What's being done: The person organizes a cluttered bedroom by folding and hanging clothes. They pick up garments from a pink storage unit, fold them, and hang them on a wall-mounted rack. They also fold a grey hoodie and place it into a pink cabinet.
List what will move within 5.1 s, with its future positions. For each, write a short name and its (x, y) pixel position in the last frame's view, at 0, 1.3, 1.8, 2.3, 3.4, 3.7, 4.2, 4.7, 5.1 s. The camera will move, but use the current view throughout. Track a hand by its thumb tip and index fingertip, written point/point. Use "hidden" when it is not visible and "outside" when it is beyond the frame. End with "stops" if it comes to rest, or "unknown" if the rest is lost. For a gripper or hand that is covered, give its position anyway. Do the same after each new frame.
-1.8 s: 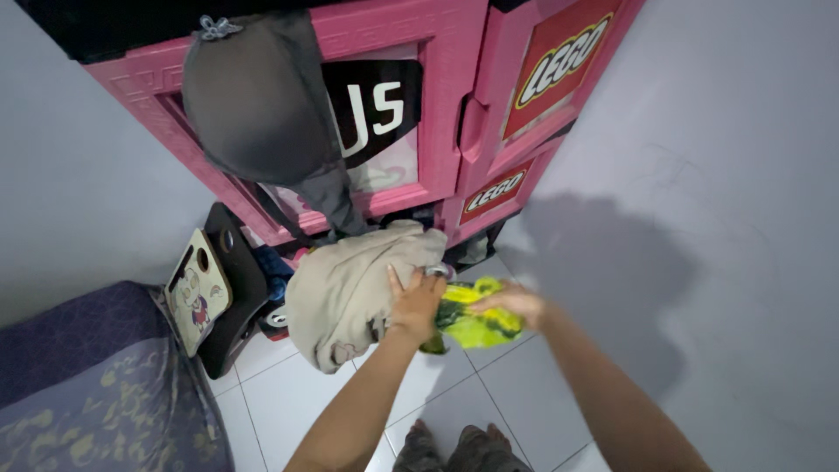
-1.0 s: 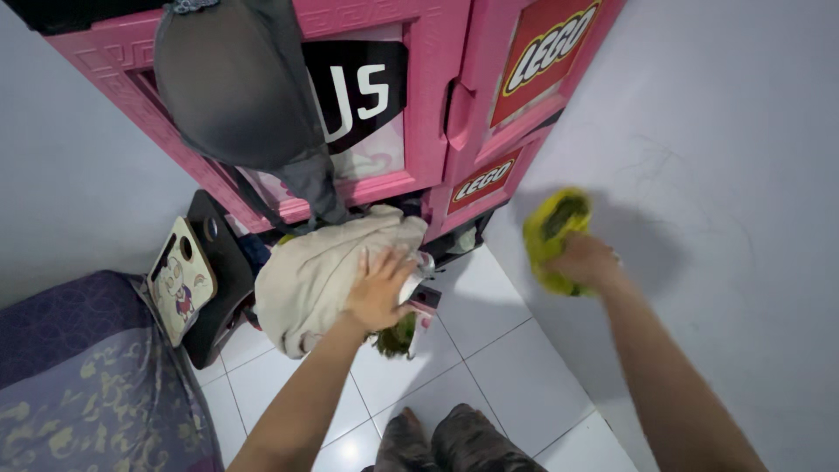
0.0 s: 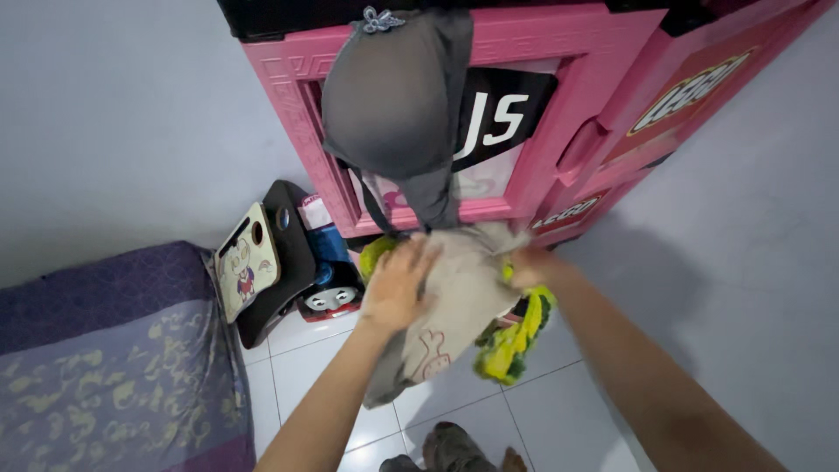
yellow-green tie-dye garment: (514, 336) (470, 384) (479, 396) (504, 346) (523, 314) (502, 341) (497, 351) (504, 312) (557, 318)
beige garment with print: (448, 299) (442, 293) (433, 322) (442, 297) (440, 298) (442, 295) (458, 271) stops
left hand: (429, 290)/(425, 237) (391, 295)/(379, 279) (382, 254)/(360, 242) (384, 269)/(384, 265) (400, 306)/(376, 290) (433, 312)/(449, 266) (462, 285)/(469, 285) (465, 261)/(470, 254) (512, 246)/(512, 243)
right hand: (515, 274)/(510, 260) (460, 317)/(466, 312) (494, 291)/(491, 296) (502, 299)/(503, 298) (501, 284)/(511, 251) (480, 325)/(486, 267) (491, 288)/(484, 293) (495, 280)/(491, 272) (550, 255)/(545, 237)

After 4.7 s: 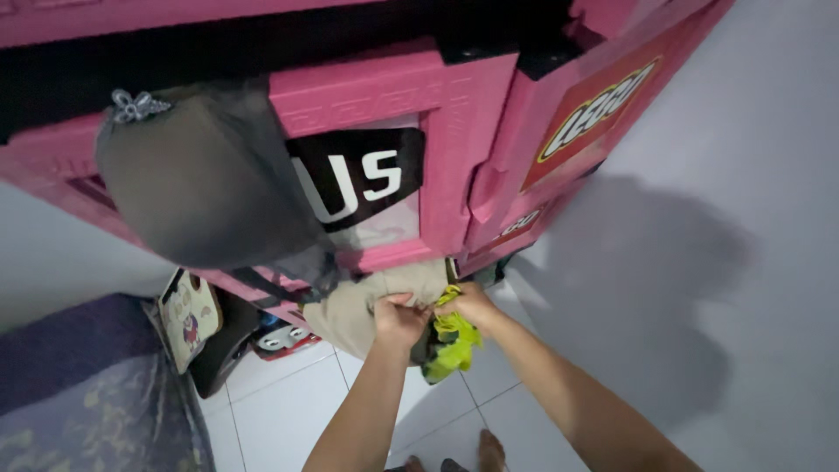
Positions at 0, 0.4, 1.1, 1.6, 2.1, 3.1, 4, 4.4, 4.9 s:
yellow-green tie-dye garment: (452, 344) (503, 349) (559, 334) outside outside hidden hidden hidden hidden
left hand: (406, 294)/(413, 283) (450, 276)/(454, 269) (514, 307)/(530, 294) outside outside unknown
right hand: (439, 311)/(436, 301) (489, 283)/(483, 262) (612, 359)/(602, 321) outside outside unknown

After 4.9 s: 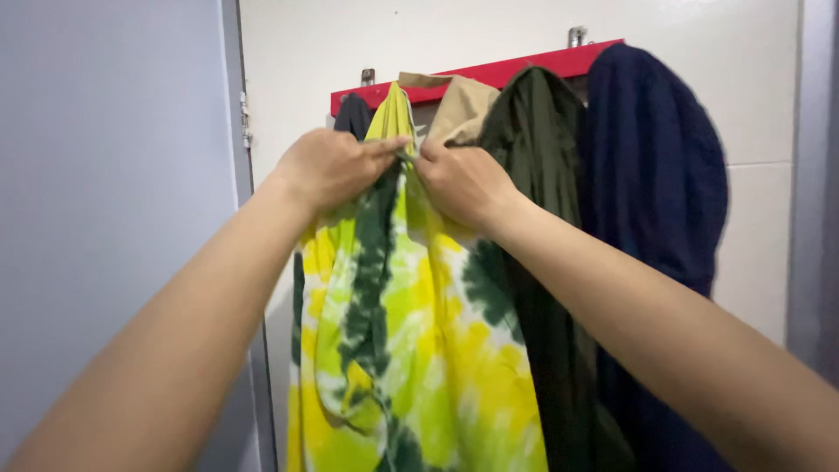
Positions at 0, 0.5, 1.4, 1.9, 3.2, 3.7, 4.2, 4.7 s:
yellow-green tie-dye garment: (406, 328) (380, 226) (367, 302) (329, 360) hidden hidden hidden hidden
left hand: (371, 162)/(398, 140) (345, 83)/(354, 79) (348, 173)/(357, 171) (348, 314)/(333, 282) outside unknown
right hand: (432, 177)/(431, 170) (396, 76)/(394, 74) (363, 156)/(372, 157) (309, 280)/(341, 235) outside unknown

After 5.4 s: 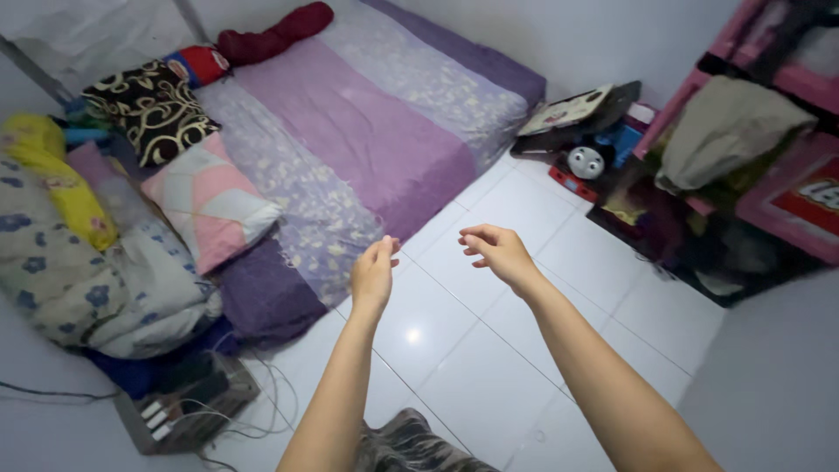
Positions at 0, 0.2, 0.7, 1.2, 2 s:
left hand: (385, 238)/(396, 242) (418, 268)/(429, 269) (424, 330)/(440, 324) (386, 346)/(404, 341) (386, 346)/(405, 341)
right hand: (469, 237)/(461, 234) (511, 272)/(500, 265) (537, 323)/(522, 312) (503, 338)/(488, 327) (504, 342)/(491, 333)

